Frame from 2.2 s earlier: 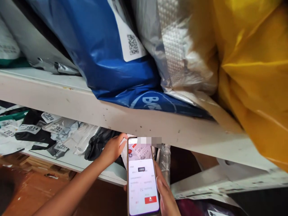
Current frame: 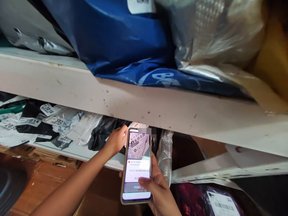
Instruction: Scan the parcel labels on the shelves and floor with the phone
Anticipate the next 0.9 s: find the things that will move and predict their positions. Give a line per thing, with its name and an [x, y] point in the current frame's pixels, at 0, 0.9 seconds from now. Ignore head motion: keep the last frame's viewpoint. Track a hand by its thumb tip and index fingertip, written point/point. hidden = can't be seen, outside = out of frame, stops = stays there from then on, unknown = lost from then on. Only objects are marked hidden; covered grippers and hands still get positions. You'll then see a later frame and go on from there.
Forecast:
right hand: [138, 175]/[143, 148] [135, 192]/[139, 149]

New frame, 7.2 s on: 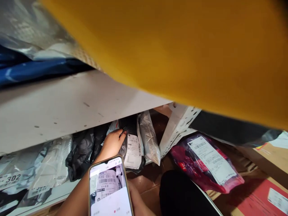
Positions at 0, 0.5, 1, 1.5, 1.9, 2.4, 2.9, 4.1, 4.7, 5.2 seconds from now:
smartphone: [109, 193] [113, 191] [117, 187] [126, 178] [139, 164] [141, 164] [142, 165] [142, 168] [139, 164] [128, 191]
black parcel with white label: [132, 147] [131, 146] [132, 145] [121, 127] [118, 162] [118, 161] [118, 162] [118, 162] [117, 160] [121, 138]
light grey parcel with label: [140, 138] [140, 138] [140, 138] [133, 134] [125, 141] [125, 143] [125, 146] [124, 149] [125, 141] [131, 138]
left hand: [125, 131]/[124, 137] [125, 132]/[123, 138] [133, 131]/[134, 132] [127, 133]/[127, 139] [123, 135]/[124, 141] [124, 135]/[124, 142] [123, 136]/[126, 139] [122, 137]/[125, 140] [123, 133]/[122, 141] [132, 131]/[125, 128]
right hand: outside/[109, 178] outside/[113, 177] [119, 204]/[112, 173] [135, 186]/[121, 162] [144, 171]/[138, 145] [146, 170]/[140, 145] [147, 170]/[140, 144] [147, 181]/[140, 144] [142, 189]/[140, 147] [137, 213]/[116, 202]

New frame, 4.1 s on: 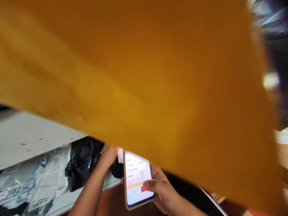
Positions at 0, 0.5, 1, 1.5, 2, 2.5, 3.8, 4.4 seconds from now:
smartphone: [138, 175] [135, 170] [125, 199] [122, 183] [124, 181] [142, 205] [145, 161] [149, 159]
black parcel with white label: [117, 169] [115, 167] [119, 143] [121, 149] [122, 157] hidden hidden hidden
light grey parcel with label: [121, 155] [122, 147] [129, 143] [128, 147] [127, 151] [126, 137] [124, 133] [124, 133]
silvery translucent parcel: [146, 143] [146, 143] [146, 143] [146, 143] [146, 143] [145, 144] [133, 136] [130, 140]
left hand: [120, 142]/[124, 146] [121, 139]/[120, 147] [129, 135]/[123, 133] unknown
right hand: [143, 188]/[136, 149] [138, 197]/[136, 152] outside/[113, 212] outside/[118, 184] [117, 209]/[119, 186] outside/[141, 215] [158, 164]/[144, 145] [164, 161]/[151, 142]

